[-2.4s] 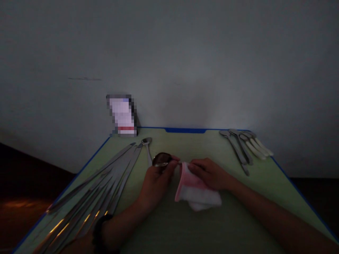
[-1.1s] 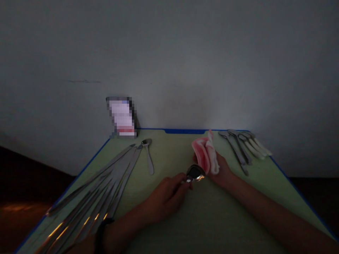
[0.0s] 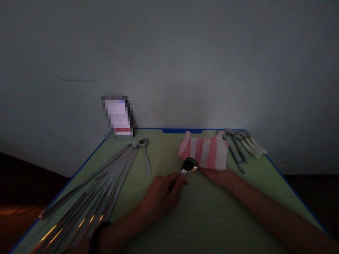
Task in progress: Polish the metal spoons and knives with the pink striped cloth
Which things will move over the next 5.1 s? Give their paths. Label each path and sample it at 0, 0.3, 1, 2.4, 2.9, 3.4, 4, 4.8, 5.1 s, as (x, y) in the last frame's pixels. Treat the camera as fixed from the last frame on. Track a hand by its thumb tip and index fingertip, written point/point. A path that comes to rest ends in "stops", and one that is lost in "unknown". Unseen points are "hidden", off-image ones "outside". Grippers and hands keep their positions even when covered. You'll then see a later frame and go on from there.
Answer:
pink and white striped cloth: hidden hidden (193, 155) (195, 147) (200, 145) (200, 148) (195, 151) (195, 152) (188, 160)
metal spoon: (181, 176) (179, 172) (185, 178) (186, 169) (188, 167) (188, 165) (190, 171) (188, 167) (184, 172)
left hand: (184, 178)/(186, 186) (184, 173)/(186, 182) (189, 187)/(183, 202) (181, 175)/(178, 195) (183, 178)/(179, 191) (184, 179)/(179, 190) (187, 183)/(183, 194) (184, 177)/(181, 190) (186, 180)/(189, 182)

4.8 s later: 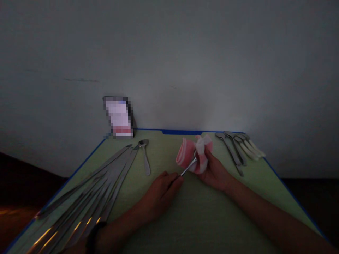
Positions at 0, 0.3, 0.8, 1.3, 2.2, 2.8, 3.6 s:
pink and white striped cloth: (194, 153) (187, 162) (195, 152) (198, 156) (199, 150) (202, 149) (186, 162)
metal spoon: (188, 168) (184, 173) (189, 170) (191, 178) (186, 165) (197, 171) (188, 160)
left hand: (183, 179)/(180, 191) (185, 181)/(188, 184) (185, 183)/(182, 192) (188, 196)/(186, 200) (182, 177)/(188, 174) (189, 198)/(196, 173) (185, 183)/(186, 195)
right hand: (202, 146)/(195, 146) (194, 159)/(187, 160) (202, 147)/(195, 150) (198, 155)/(195, 154) (206, 144)/(201, 138) (207, 143)/(200, 143) (188, 162)/(190, 171)

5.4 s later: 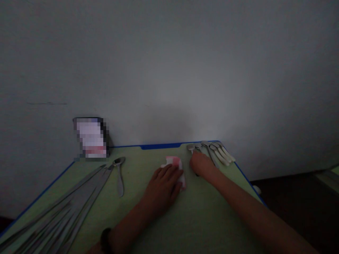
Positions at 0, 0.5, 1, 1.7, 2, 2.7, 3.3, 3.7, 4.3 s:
pink and white striped cloth: (175, 168) (170, 168) (166, 179) (163, 181) (163, 180) (156, 181) (163, 166) (164, 158) (154, 167)
metal spoon: (120, 175) (120, 175) (120, 175) (120, 175) (120, 175) (132, 177) (139, 171) (146, 174) (151, 180)
left hand: (179, 184)/(184, 172) (177, 185)/(181, 173) (136, 160)/(129, 149) (112, 146)/(107, 137) (125, 158)/(121, 156) (139, 176)/(138, 170) (140, 175)/(146, 184) (148, 180)/(151, 187) (153, 185)/(155, 197)

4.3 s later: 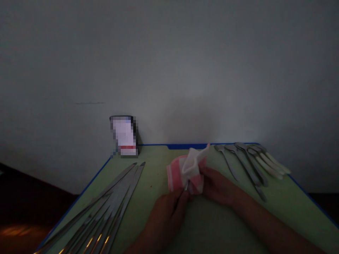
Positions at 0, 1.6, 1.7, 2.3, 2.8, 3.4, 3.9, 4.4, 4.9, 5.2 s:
pink and white striped cloth: (188, 171) (197, 158) (194, 160) (191, 166) (189, 171) (190, 172) (199, 168) (193, 174) (195, 171) (194, 174)
metal spoon: (186, 186) (185, 178) (183, 180) (188, 178) (190, 197) (192, 200) (195, 196) (191, 200) (192, 202) (194, 198)
left hand: (189, 193)/(190, 206) (182, 188)/(186, 200) (182, 189)/(186, 201) (184, 199)/(189, 207) (192, 209)/(195, 216) (194, 215)/(194, 221) (194, 214)/(197, 218) (194, 213)/(195, 214) (194, 215)/(199, 208) (199, 225)/(205, 222)
right hand: (199, 166)/(191, 167) (214, 152)/(201, 150) (212, 152)/(198, 151) unknown

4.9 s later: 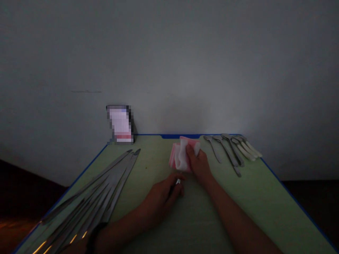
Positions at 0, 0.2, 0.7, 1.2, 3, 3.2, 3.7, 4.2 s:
left hand: (181, 186)/(185, 181) (184, 192)/(189, 191) (186, 202)/(197, 190) (183, 200)/(196, 187) (184, 194)/(192, 194) (183, 201)/(194, 191) (185, 202)/(194, 187) (185, 204)/(195, 191)
right hand: (189, 148)/(187, 155) (190, 148)/(186, 156) (191, 147)/(185, 154) (189, 148)/(186, 150) (196, 144)/(186, 146) (191, 147)/(185, 148) (191, 147)/(185, 147) (188, 152)/(185, 149)

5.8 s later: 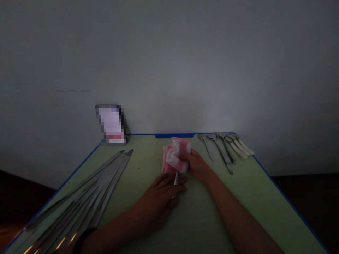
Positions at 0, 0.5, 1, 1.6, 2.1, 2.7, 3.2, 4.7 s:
pink and white striped cloth: (176, 156) (179, 152) (182, 149) (184, 147) (185, 149) (185, 151) hidden (179, 155)
metal spoon: (176, 176) (180, 171) (178, 170) (178, 166) (181, 170) (181, 173) (181, 176) (179, 176)
left hand: (177, 200)/(188, 190) (174, 197)/(189, 191) (174, 188)/(181, 187) (169, 180)/(173, 173) (180, 196)/(183, 186) (181, 202)/(179, 197) (179, 203)/(180, 196) (179, 194)/(186, 189)

